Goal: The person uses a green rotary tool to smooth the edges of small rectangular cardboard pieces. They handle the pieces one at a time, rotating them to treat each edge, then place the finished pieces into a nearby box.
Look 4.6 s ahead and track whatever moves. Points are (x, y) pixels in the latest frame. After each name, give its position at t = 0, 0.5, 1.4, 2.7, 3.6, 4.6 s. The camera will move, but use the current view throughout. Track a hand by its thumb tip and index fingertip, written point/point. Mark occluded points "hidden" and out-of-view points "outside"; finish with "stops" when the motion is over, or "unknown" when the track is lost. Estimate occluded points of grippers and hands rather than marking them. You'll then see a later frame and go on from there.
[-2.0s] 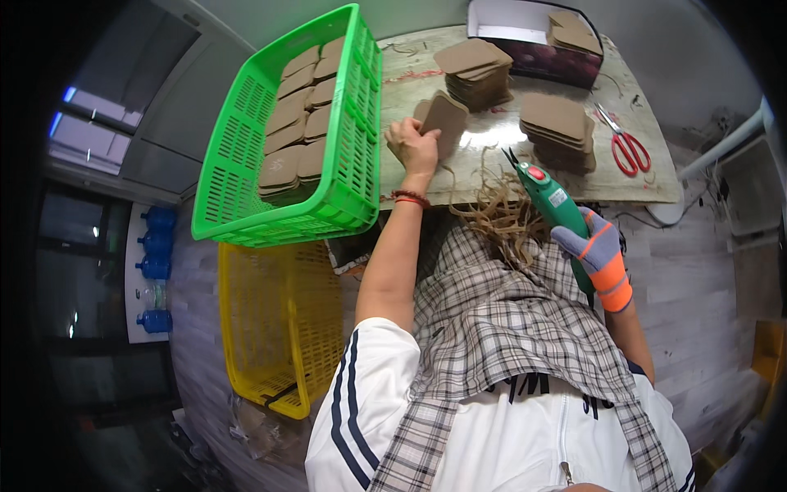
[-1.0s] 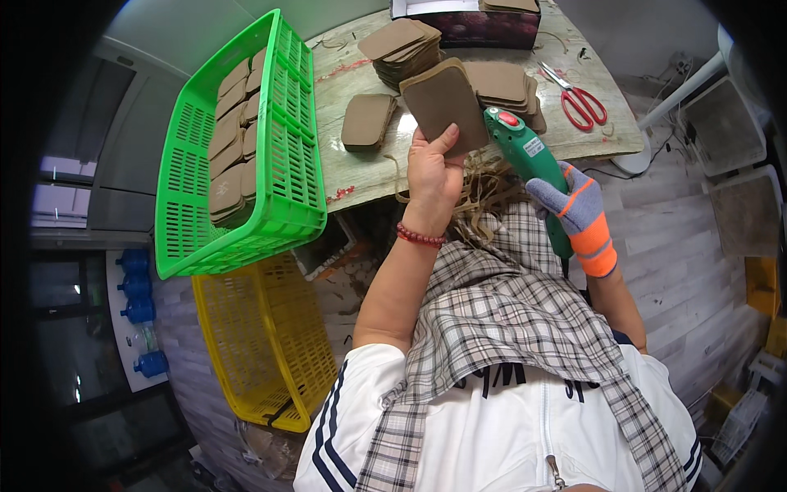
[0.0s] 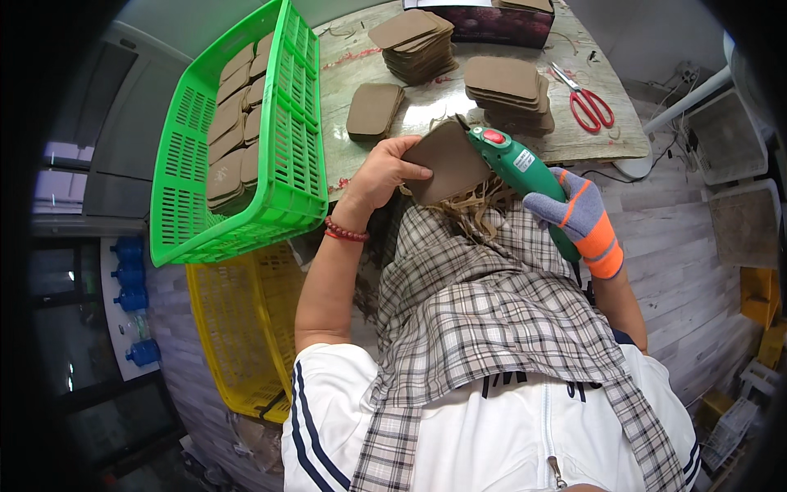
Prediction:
green electric cutter: (531, 177) (518, 192) (514, 193) (521, 186) (539, 168) (530, 179)
brown cardboard piece: (446, 161) (404, 168) (441, 196) (506, 74) stops
brown cardboard piece: (374, 108) (374, 108) (374, 108) (379, 102) (442, 90) (426, 138)
left hand: (428, 171)/(437, 147) (392, 160)/(388, 142) (440, 173)/(444, 152) (374, 115)/(353, 112) (443, 107)/(435, 94) (412, 150)/(414, 128)
right hand: (526, 202)/(530, 185) (516, 217)/(518, 199) (509, 220)/(513, 196) (513, 209)/(519, 189) (528, 190)/(535, 179) (524, 203)/(528, 186)

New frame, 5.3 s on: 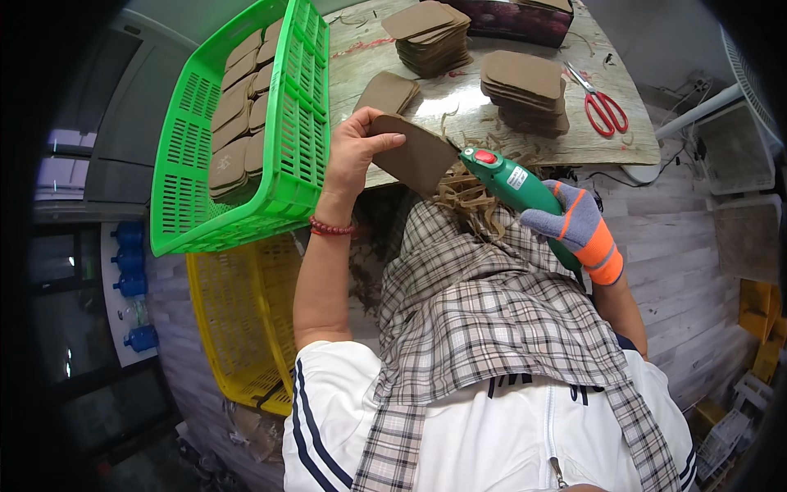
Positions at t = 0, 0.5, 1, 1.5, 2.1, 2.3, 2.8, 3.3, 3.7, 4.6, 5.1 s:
green electric cutter: (526, 193) (522, 195) (540, 197) (554, 191) (542, 182) (551, 175) (562, 172) (571, 166) (552, 185) (531, 196) (530, 195)
brown cardboard piece: (412, 155) (440, 183) (438, 93) (522, 70) stops
brown cardboard piece: (385, 93) (385, 93) (385, 93) (385, 93) (383, 81) (413, 81) (454, 87) (474, 123) (438, 129) (417, 149) (451, 191)
left hand: (403, 138)/(397, 122) (442, 169)/(442, 149) (423, 85)/(422, 65) (385, 85)/(367, 66) (387, 96)/(373, 92) (418, 96)/(404, 83) (461, 106)/(449, 91) (474, 143)/(464, 121) (424, 142)/(427, 118) (411, 132)/(406, 117) (458, 179)/(463, 152)
right hand: (522, 218)/(526, 197) (517, 222)/(522, 199) (525, 230)/(530, 199) (530, 221)/(536, 192) (526, 203)/(535, 185) (533, 195)/(543, 180) (544, 190)/(549, 181) (553, 186)/(557, 178) (539, 207)/(543, 188) (523, 218)/(526, 196) (522, 219)/(525, 195)

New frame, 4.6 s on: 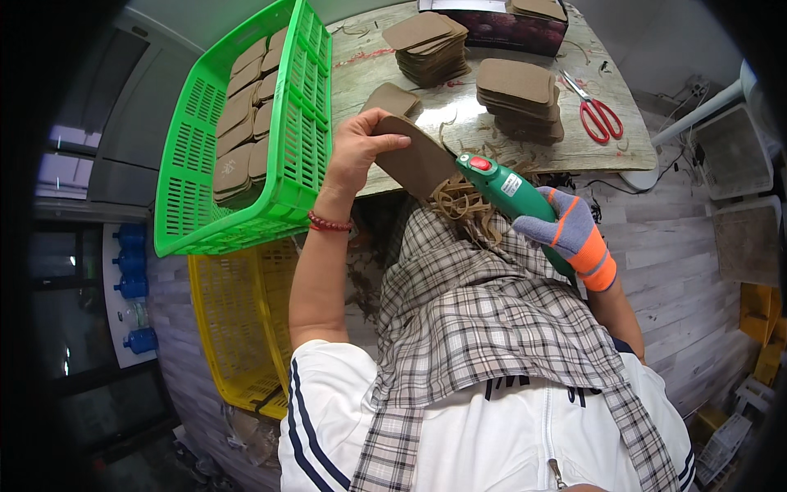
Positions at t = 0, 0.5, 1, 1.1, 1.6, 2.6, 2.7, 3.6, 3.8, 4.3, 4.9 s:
green electric cutter: (521, 200) (520, 199) (557, 181) (585, 172) (629, 136) (637, 145) stops
brown cardboard piece: (414, 157) (447, 197) (430, 81) (477, 73) (502, 82) hidden hidden hidden hidden hidden hidden
thick stack of cardboard pieces: (516, 91) (516, 91) (516, 91) (516, 91) (516, 91) (532, 109) (536, 110) (538, 117) (544, 116) (539, 115) (557, 125)
left hand: (408, 141)/(403, 127) (454, 186)/(459, 161) (416, 74)/(419, 62) (458, 61)/(458, 52) (491, 69)/(481, 73) (520, 89)/(516, 96) (525, 93)/(518, 97) (509, 144)/(523, 82) (515, 139)/(536, 85) (513, 147)/(541, 79) (532, 150)/(556, 82)
right hand: (517, 224)/(521, 203) (516, 224)/(520, 202) (551, 203)/(555, 183) (575, 191)/(579, 177) (616, 135)/(631, 148) (556, 90)/(552, 93) (557, 93)/(552, 97) (525, 153)/(566, 102) (526, 151)/(568, 100) (522, 149)/(566, 98) (547, 158)/(579, 104)

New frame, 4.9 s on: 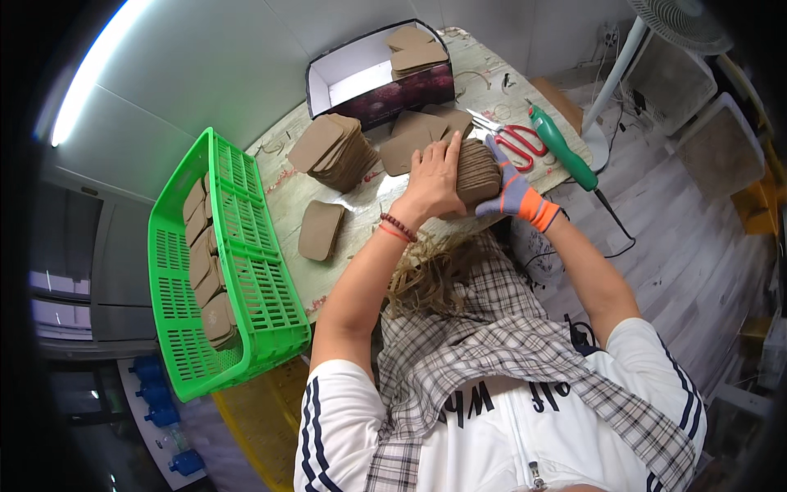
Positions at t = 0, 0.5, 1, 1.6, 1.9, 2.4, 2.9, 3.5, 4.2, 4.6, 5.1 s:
thick stack of cardboard pieces: (473, 172) (471, 168) (358, 52) (371, 58) (378, 64) (375, 58) stops
thin bunch of cardboard pieces: (422, 135) (422, 135) (422, 135) (422, 135) (422, 135) (422, 135) (423, 142) (420, 162) (435, 159) (371, 52) (398, 26)
left hand: (460, 206)/(456, 130) (460, 206)/(459, 140) (355, 53)/(361, 49) (368, 49)/(365, 64) (366, 57)/(366, 66) (375, 62)/(370, 61) (419, 185)/(403, 151) (410, 175)/(399, 151) (424, 173)/(418, 157) (370, 66)/(369, 60) (396, 31)/(393, 31)
right hand: (476, 209)/(489, 137) (474, 202)/(487, 137) (512, 164)/(497, 140) (501, 174)/(490, 156) (493, 179)/(487, 160) (479, 162)/(478, 147) (436, 141)/(455, 108) (443, 150)/(424, 132) (453, 142)/(444, 131) (462, 148)/(457, 139) (459, 158)/(453, 149)

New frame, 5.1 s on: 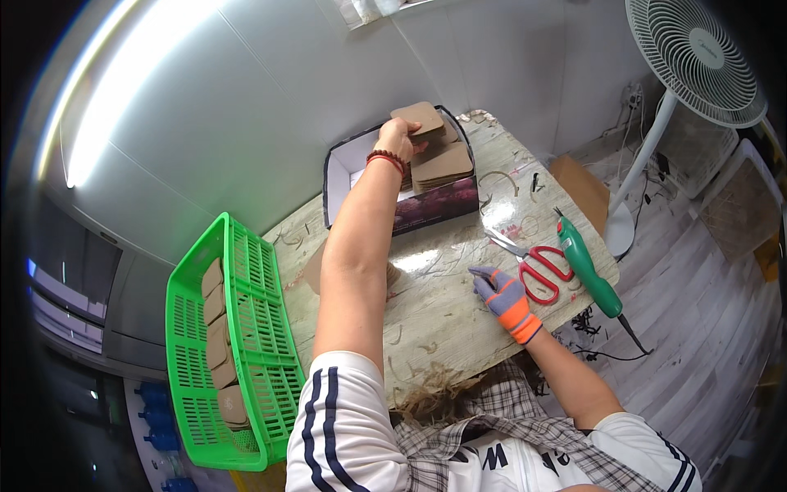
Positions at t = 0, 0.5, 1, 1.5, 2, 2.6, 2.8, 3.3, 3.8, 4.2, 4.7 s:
green electric cutter: (587, 267) (587, 267) (587, 267) (585, 255) (600, 251) (509, 359) (495, 377) (494, 382) (504, 369) (517, 380) (502, 390)
thin bunch of cardboard pieces: (418, 123) (436, 124) (432, 132) stops
small stack of cardboard pieces: (339, 347) (339, 347) (339, 347) (337, 344) (438, 327) (428, 346) stops
brown cardboard piece: hidden hidden hidden hidden hidden (379, 319) (372, 327) (385, 336) (423, 352) (414, 360) (432, 386)
left hand: (416, 124)/(414, 121) (423, 127)/(422, 135) (367, 138)/(357, 140) (337, 342)/(317, 332) (427, 321)/(413, 307) (391, 332)/(378, 312) (384, 339)/(372, 320) (401, 346)/(385, 328) (436, 361)/(420, 344) (412, 372)/(404, 351) (424, 394)/(426, 374)
right hand: (478, 281)/(473, 270) (478, 282)/(475, 271) (479, 280)/(472, 268) (577, 253)/(593, 230) (581, 257)/(592, 237) (511, 368)/(512, 360) (490, 389)/(495, 370) (488, 396)/(494, 376) (499, 383)/(507, 368) (516, 395)/(521, 374) (497, 406)/(507, 385)

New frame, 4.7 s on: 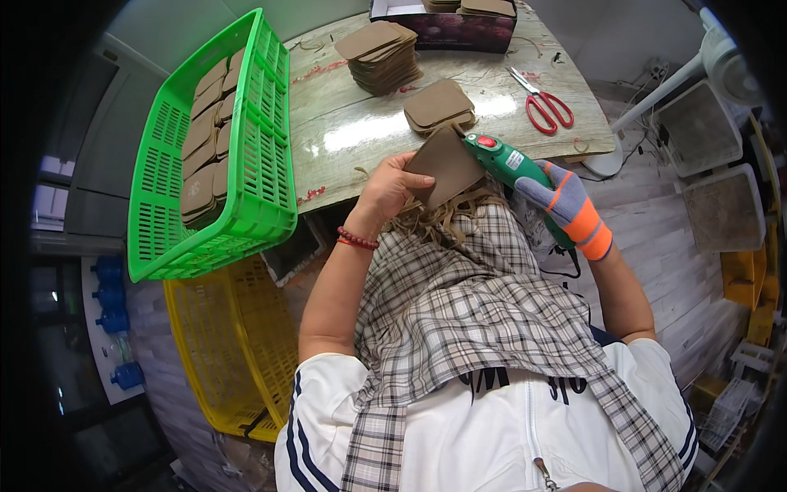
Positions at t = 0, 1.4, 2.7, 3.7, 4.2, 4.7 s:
green electric cutter: (521, 175) (498, 192) (530, 170) (535, 154) (534, 171) (518, 170)
brown cardboard piece: (444, 166) (427, 203) (350, 147) stops
brown cardboard piece: (438, 103) (438, 103) (432, 88) (462, 114) (442, 135) (432, 168)
left hand: (431, 177)/(437, 159) (427, 185)/(432, 171) (423, 101)/(414, 99) (465, 132)/(455, 112) (426, 151)/(431, 126) (418, 171)/(424, 151)
right hand: (519, 184)/(523, 179) (494, 200)/(493, 191) (526, 176)/(527, 174) (529, 161)/(532, 166) (533, 181)/(535, 178) (517, 180)/(521, 180)

